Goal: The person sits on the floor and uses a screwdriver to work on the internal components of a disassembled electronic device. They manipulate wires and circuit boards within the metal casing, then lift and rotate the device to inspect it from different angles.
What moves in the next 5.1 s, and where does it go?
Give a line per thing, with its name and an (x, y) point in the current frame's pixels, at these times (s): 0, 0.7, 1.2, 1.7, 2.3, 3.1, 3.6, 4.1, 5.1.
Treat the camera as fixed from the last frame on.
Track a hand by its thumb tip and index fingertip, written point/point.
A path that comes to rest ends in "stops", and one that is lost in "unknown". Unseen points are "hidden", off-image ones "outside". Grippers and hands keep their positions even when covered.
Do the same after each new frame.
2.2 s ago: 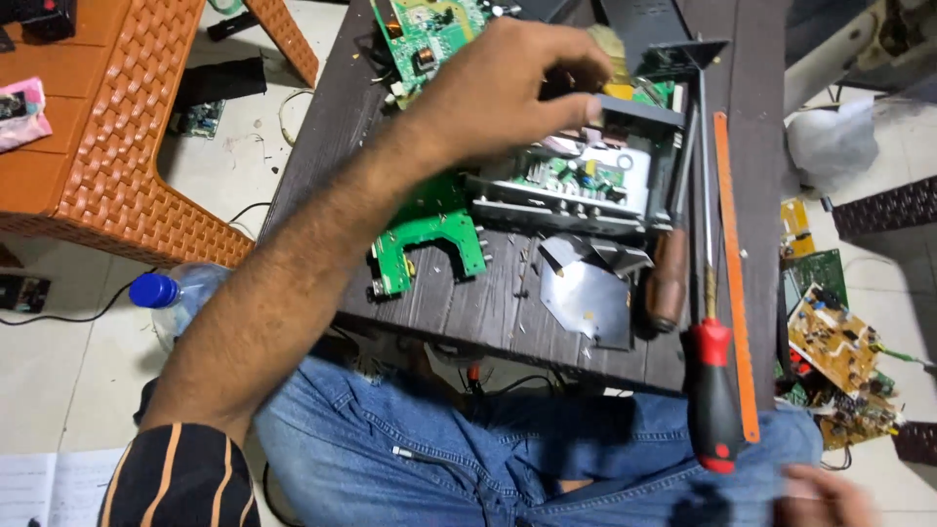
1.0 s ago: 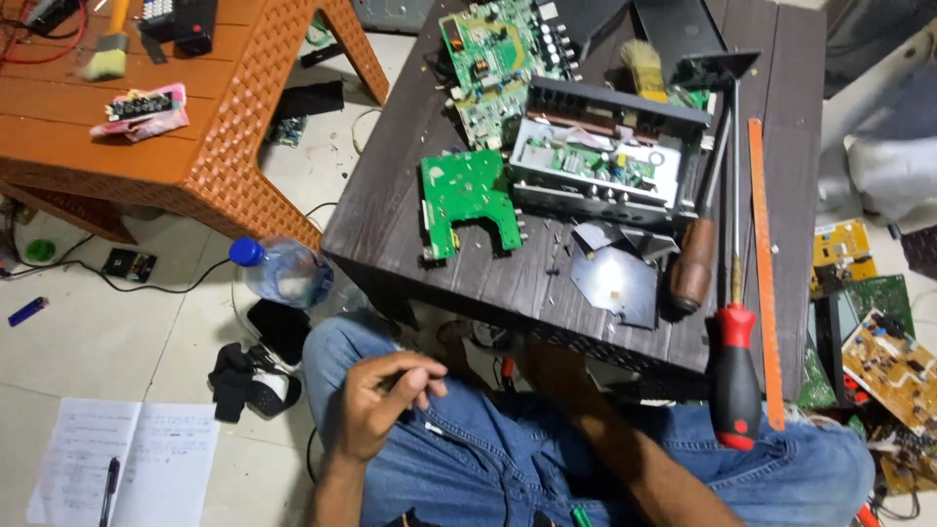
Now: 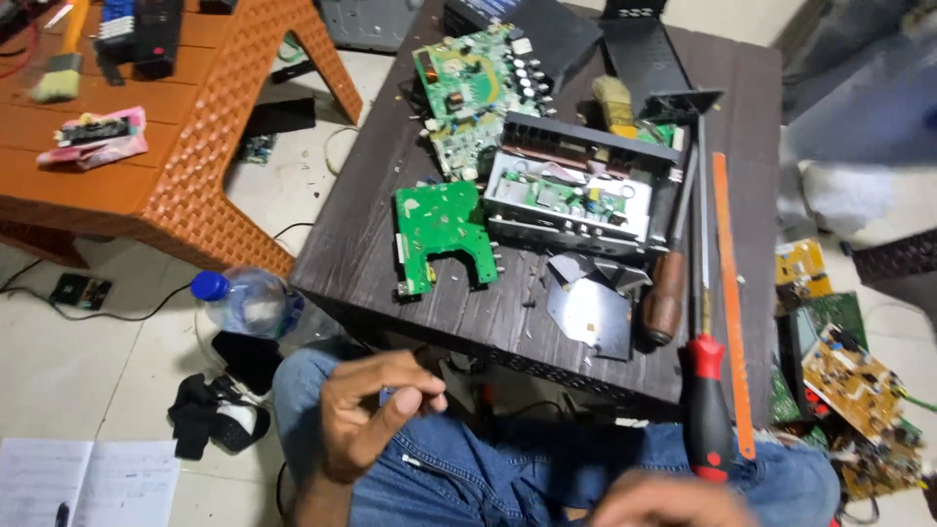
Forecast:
tiny metal screw: hidden (707, 359) (614, 162) (601, 156) (596, 155) hidden hidden hidden hidden
left hand: (417, 394)/(444, 393) (474, 339)/(499, 341) (495, 318)/(515, 323) (486, 313)/(501, 311) stops

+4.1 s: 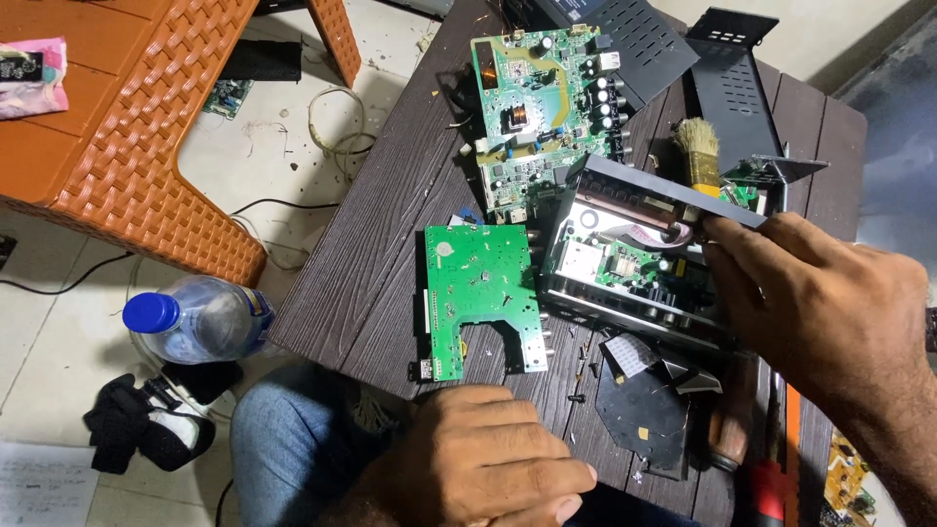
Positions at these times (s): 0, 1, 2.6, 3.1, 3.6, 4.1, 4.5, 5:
open metal device casing: (647, 256) (647, 256) (665, 266) (663, 267) (659, 268) (655, 268) (662, 271) (667, 274)
small green-handled screwdriver: hidden hidden hidden hidden hidden outside (921, 195) (877, 195)
left hand: (583, 495)/(589, 476) (580, 491)/(587, 475) (707, 219)/(704, 210) (701, 223)/(708, 208) (701, 222)/(712, 205) (714, 229)/(713, 215) (706, 230)/(709, 223) (705, 231)/(703, 229)
right hand: (705, 250)/(707, 228) (708, 237)/(723, 248) unknown

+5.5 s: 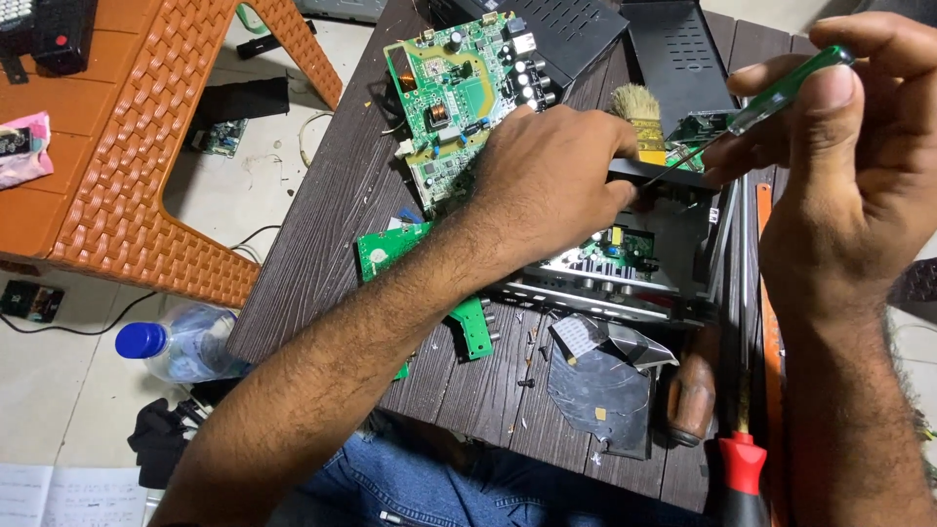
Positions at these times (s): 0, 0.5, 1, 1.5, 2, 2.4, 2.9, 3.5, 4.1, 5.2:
small green-handled screwdriver: (747, 117) (742, 119) (744, 120) (747, 124) (742, 129) (741, 127) (742, 134) (743, 134) (726, 131) (730, 146)
left hand: (638, 189)/(637, 167) (637, 190)/(632, 175) (632, 191)/(636, 169) (629, 193)/(625, 190) (628, 196)/(624, 189) (632, 197)/(624, 189) (633, 200)/(626, 190) (634, 201)/(630, 185) (630, 205)/(624, 192) (599, 182)/(618, 184)
right hand: (843, 71)/(825, 45) (838, 70)/(821, 49) (836, 76)/(823, 51) (848, 84)/(833, 49) (829, 84)/(825, 55) (826, 89)/(822, 55) (799, 90)/(825, 76) (795, 84)/(816, 63) (775, 105)/(779, 42) (729, 105)/(758, 53)

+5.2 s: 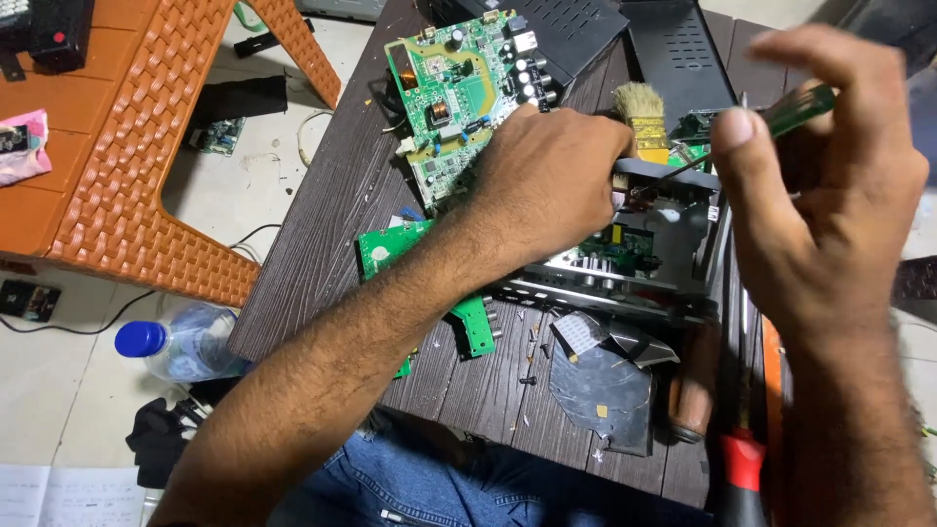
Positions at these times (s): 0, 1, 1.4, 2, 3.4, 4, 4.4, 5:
small green-handled screwdriver: (732, 143) (721, 145) (712, 143) (728, 147) (718, 147) (727, 144) (729, 137) (721, 139)
left hand: (600, 180)/(620, 182) (594, 182)/(630, 167) (598, 183)/(620, 176) (610, 181)/(620, 184) (596, 183)/(631, 160) (602, 181)/(628, 176) stops
right hand: (731, 103)/(761, 51) (729, 89)/(769, 125) (728, 112)/(731, 87) (751, 107)/(752, 73) (720, 92)/(747, 108) (739, 101)/(759, 81) (756, 98)/(786, 28) (725, 96)/(766, 52)

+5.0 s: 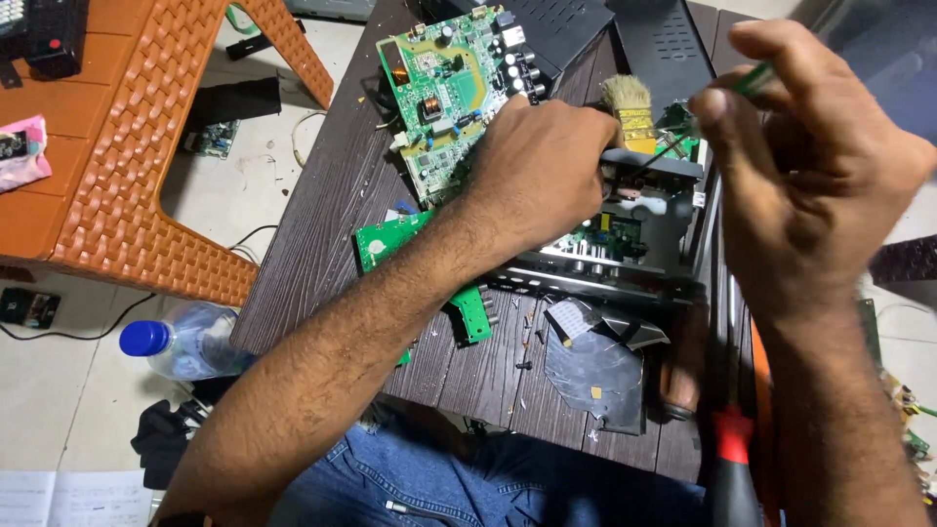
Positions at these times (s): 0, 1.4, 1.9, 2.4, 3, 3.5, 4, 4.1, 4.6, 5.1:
small green-handled screwdriver: (697, 124) (703, 124) (712, 129) (717, 131) (703, 137) (701, 128) (692, 145) (699, 145) (704, 148) (690, 150)
left hand: (596, 167)/(612, 170) (589, 169)/(603, 175) (591, 173)/(625, 149) (597, 167)/(617, 172) (591, 172)/(624, 149) (608, 165)/(635, 148) (602, 82)/(641, 93) (587, 70)/(635, 87) (596, 66)/(638, 88) (602, 90)/(639, 107)
right hand: (699, 84)/(736, 41) (745, 113)/(766, 7) (747, 95)/(756, 44) (722, 89)/(767, 42) (752, 91)/(749, 47) (742, 81)/(741, 58) (722, 93)/(732, 90) (728, 95)/(737, 99) (719, 101)/(763, 113) (716, 97)/(735, 53)

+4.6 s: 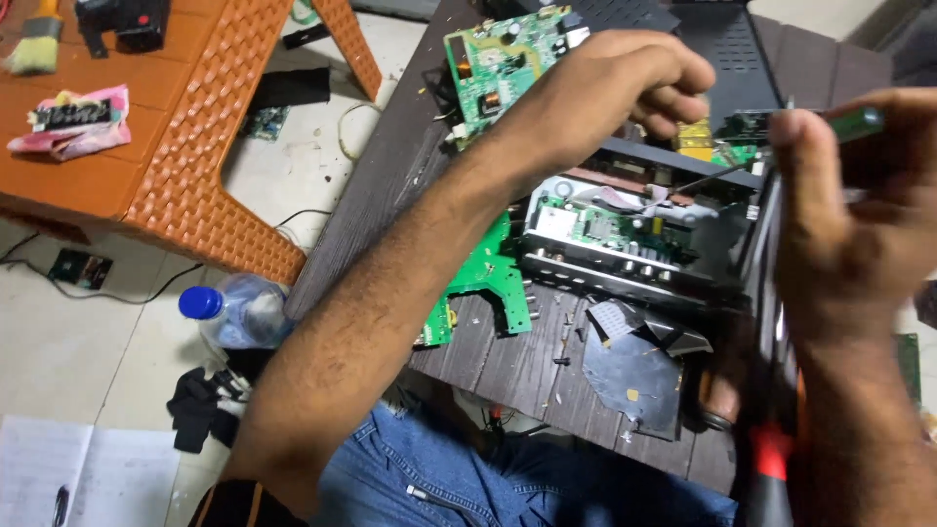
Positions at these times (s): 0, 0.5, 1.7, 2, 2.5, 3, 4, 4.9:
left hand: (675, 65)/(712, 91) (678, 90)/(711, 109) (687, 112)/(708, 130) (689, 110)/(716, 126) (684, 111)/(708, 126) (688, 117)/(712, 132) (686, 126)/(718, 130) (683, 134)/(711, 137)
right hand: (794, 108)/(842, 122) (800, 102)/(822, 59) (851, 107)/(830, 98) (810, 99)/(821, 100) (834, 124)/(829, 62) (840, 118)/(853, 44) (801, 119)/(818, 70) (810, 109)/(836, 76)

